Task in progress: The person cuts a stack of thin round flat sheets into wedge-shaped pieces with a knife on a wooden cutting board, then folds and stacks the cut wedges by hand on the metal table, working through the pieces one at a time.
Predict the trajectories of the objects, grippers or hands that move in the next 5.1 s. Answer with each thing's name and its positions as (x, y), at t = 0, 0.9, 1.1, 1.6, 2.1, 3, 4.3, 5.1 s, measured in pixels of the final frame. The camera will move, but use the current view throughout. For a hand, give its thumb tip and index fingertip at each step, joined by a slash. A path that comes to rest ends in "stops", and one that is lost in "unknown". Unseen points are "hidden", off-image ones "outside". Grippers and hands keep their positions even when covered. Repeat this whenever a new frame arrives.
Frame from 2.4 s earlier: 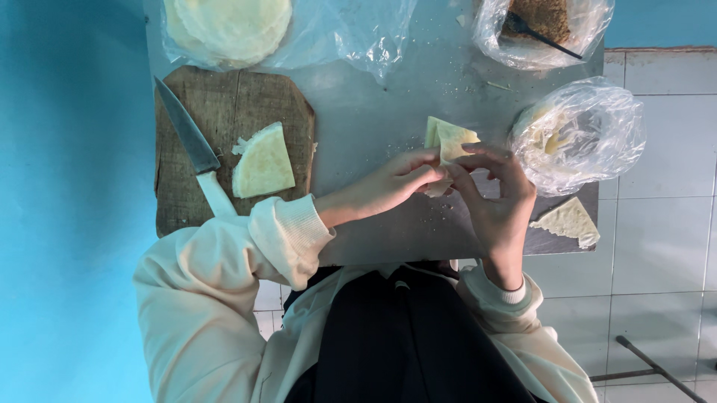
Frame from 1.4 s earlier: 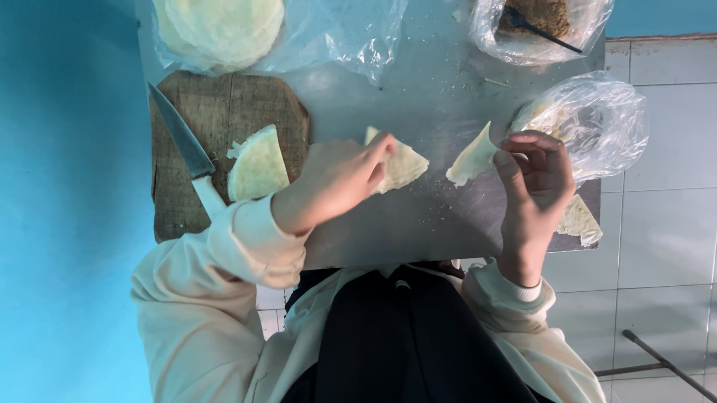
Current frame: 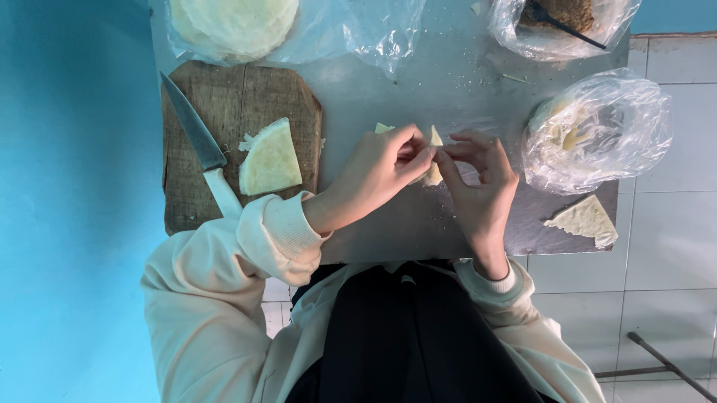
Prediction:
thin pale pastry wedge: (434, 157) (442, 156) (438, 157) (439, 147) (461, 145) (470, 152) (499, 178) (539, 145)
thin pale pastry wedge: hidden hidden hidden hidden (450, 164) (441, 175) (441, 200) (441, 206)
left hand: (434, 154)/(421, 155) (424, 155)/(408, 154) (440, 164)/(429, 136) (431, 157)/(422, 153) (435, 160)/(438, 150) (442, 175)/(446, 155) (444, 205)/(438, 202) (443, 208)/(453, 198)
right hand: (438, 154)/(458, 135) (462, 156)/(475, 135) (458, 155)/(470, 136) (445, 159)/(454, 147) (483, 144)/(485, 135) (489, 144)/(490, 136) (522, 171)/(517, 155) (561, 136)/(557, 125)

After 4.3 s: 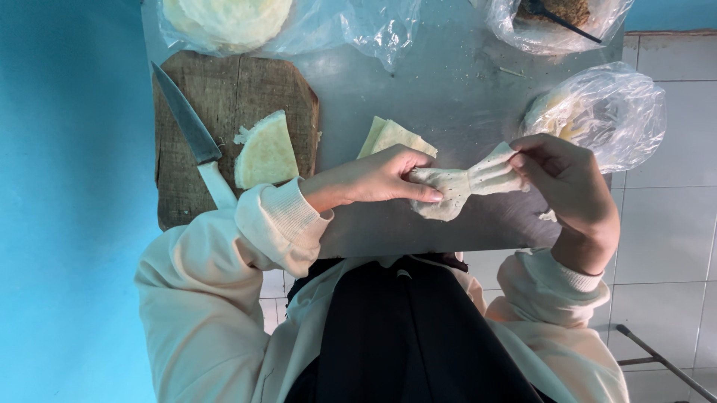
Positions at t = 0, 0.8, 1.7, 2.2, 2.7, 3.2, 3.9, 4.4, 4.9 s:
thin pale pastry wedge: (495, 171) (536, 138) (480, 117) (485, 112) stops
thin pale pastry wedge: (440, 193) (440, 196) (443, 152) (456, 168) (478, 144) (479, 138) (495, 131) stops
left hand: (441, 199)/(434, 196) (440, 201)/(449, 192) (437, 148)/(446, 135) (447, 166)/(437, 166) (460, 140)/(444, 146) (461, 137)/(442, 148) (452, 119)/(426, 128) (383, 169)/(387, 149) (398, 173)/(386, 147)
right hand: (518, 164)/(513, 149) (556, 130)/(553, 119) (491, 139)/(492, 120) (475, 162)/(474, 156) (486, 122)/(494, 120) (487, 115)/(497, 113) (486, 119)/(503, 113) (421, 174)/(419, 161) (425, 165)/(419, 152)

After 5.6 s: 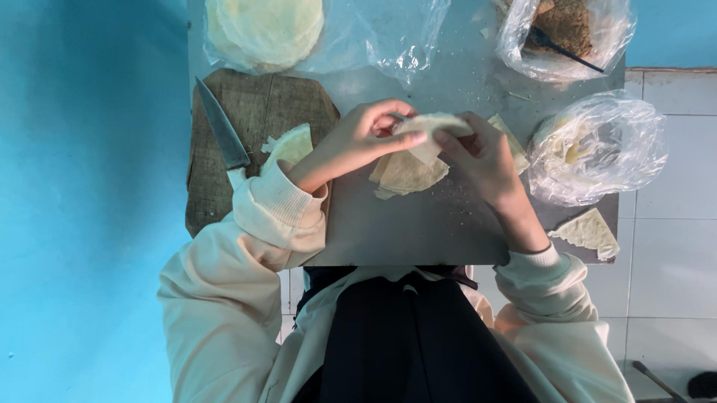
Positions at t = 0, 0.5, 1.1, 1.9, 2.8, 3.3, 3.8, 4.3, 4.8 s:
thin pale pastry wedge: (431, 132) (434, 158) (479, 186) (488, 172) (492, 163) stops
left hand: (418, 143)/(418, 134) (416, 159)/(423, 152) (452, 199)/(446, 191) (472, 163)/(467, 160) (477, 152)/(467, 148) (478, 151)/(467, 146) (443, 135)/(436, 131) (391, 166)/(392, 152) (393, 158)/(397, 158)
right hand: (438, 139)/(438, 129) (450, 159)/(436, 161) (457, 198)/(463, 186) (495, 180)/(495, 181) (493, 166)/(505, 177) (491, 168)/(507, 181) (497, 164)/(500, 159) (413, 193)/(414, 173) (413, 197)/(407, 184)

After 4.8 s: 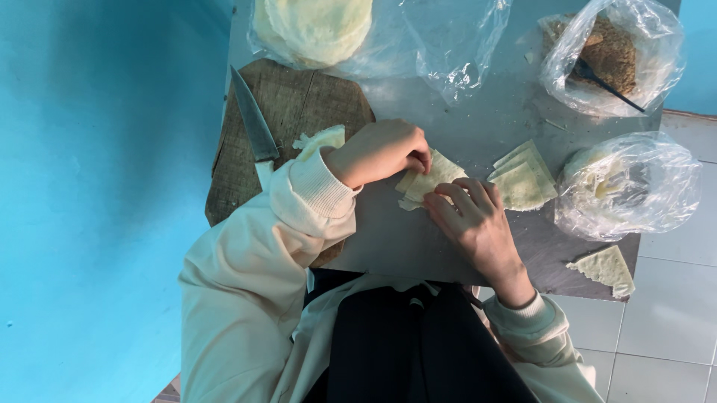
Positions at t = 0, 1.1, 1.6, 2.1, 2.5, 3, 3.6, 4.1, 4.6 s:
thin pale pastry wedge: hidden (435, 178) (441, 181) (463, 162) (455, 220) (509, 238) (514, 209) stops
left hand: (418, 169)/(422, 170) (424, 171)/(426, 169) (435, 192)/(431, 167) (457, 163)/(460, 146) (455, 232)/(455, 207) (488, 246)/(479, 235) (493, 199)/(480, 193) (489, 197)/(475, 191) (491, 197)/(474, 190)
right hand: (434, 210)/(431, 197) (437, 213)/(442, 199) (463, 177)/(468, 169) (489, 160)/(498, 137) (453, 226)/(451, 184) (512, 243)/(514, 236) (513, 204)/(524, 217) stops

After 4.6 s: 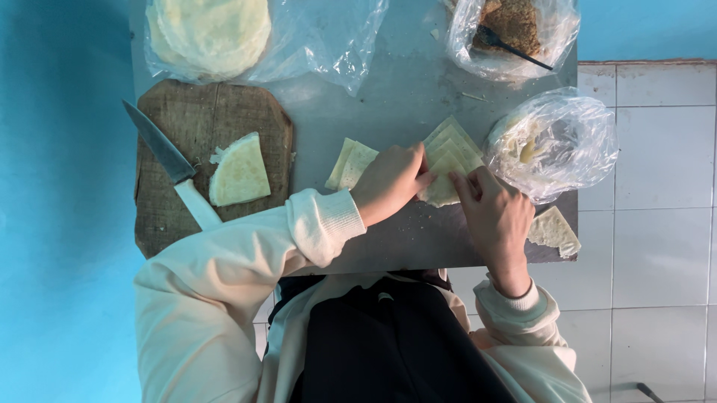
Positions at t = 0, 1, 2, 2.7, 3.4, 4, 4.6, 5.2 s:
thin pale pastry wedge: hidden (356, 173) (371, 157) (379, 148) (412, 205) (442, 190) stops
left hand: (434, 175)/(418, 171) (358, 170)/(360, 160) (386, 157)/(381, 144) (378, 157)/(386, 117) (412, 196)/(415, 181) (431, 186)/(417, 185) (430, 191)/(414, 187) (426, 193)/(413, 183)
right hand: (453, 175)/(474, 189) (370, 202)/(372, 188) (414, 146)/(417, 135) (412, 140)/(414, 132) (445, 204)/(439, 183) (457, 191)/(463, 184) stops

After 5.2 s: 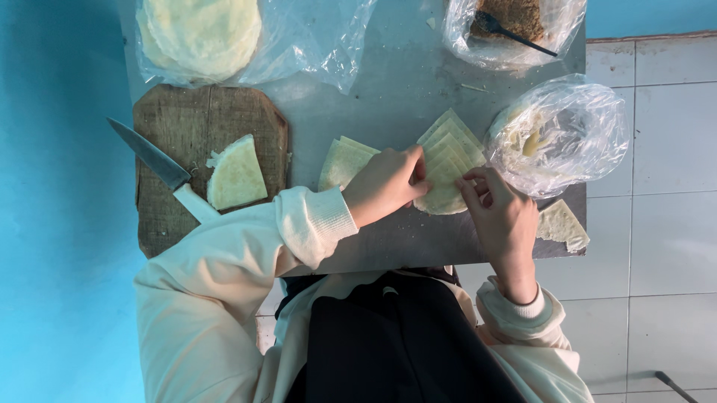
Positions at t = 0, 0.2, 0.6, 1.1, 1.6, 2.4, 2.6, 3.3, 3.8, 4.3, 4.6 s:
thin pale pastry wedge: hidden hidden hidden (344, 173) (383, 148) (412, 180) (430, 197) (442, 194) stops
left hand: (429, 186)/(417, 176) (434, 180)/(416, 164) (343, 158)/(345, 150) (343, 155)/(354, 157) (365, 164)/(369, 138) (402, 185)/(406, 153) (414, 196)/(425, 161) (426, 200)/(441, 153) (426, 201)/(441, 156) (426, 199)/(423, 193) (364, 145)/(368, 139)
right hand: (459, 182)/(469, 177) (459, 183)/(474, 179) (401, 194)/(406, 186) (338, 203)/(338, 193) (405, 142)/(404, 136) (420, 197)/(428, 193) (446, 203)/(449, 205) (453, 203)/(477, 216) (452, 205)/(475, 217) (456, 205)/(470, 203) (431, 199)/(439, 192)

